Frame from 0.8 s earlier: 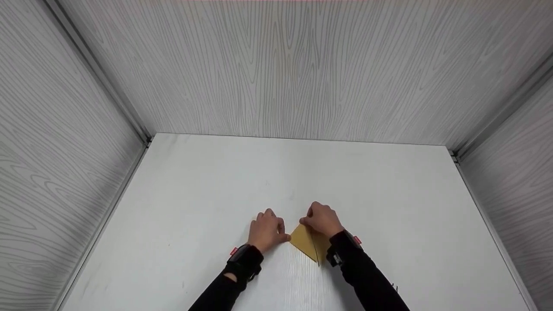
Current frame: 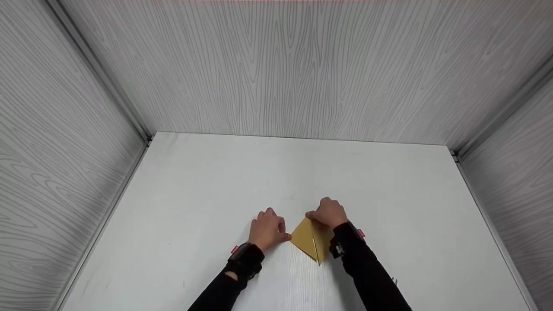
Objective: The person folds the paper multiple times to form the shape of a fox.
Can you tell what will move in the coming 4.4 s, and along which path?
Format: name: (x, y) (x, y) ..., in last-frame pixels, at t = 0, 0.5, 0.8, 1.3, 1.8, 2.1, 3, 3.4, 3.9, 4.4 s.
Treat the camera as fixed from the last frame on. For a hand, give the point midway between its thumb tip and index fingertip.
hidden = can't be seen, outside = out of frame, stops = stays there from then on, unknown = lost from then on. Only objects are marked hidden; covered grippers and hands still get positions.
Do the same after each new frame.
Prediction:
yellow folded paper: (311, 239) (313, 240) (313, 240) (313, 242) (314, 240) (319, 227) (311, 198) (312, 215) (311, 225) (310, 226)
left hand: (283, 233) (286, 229) (289, 229) (289, 228) (287, 225) (278, 212) (266, 204) (266, 205) (272, 214) (295, 239)
right hand: (309, 211) (308, 214) (314, 215) (315, 223) (319, 219) (324, 208) (323, 201) (320, 218) (317, 235) (314, 238)

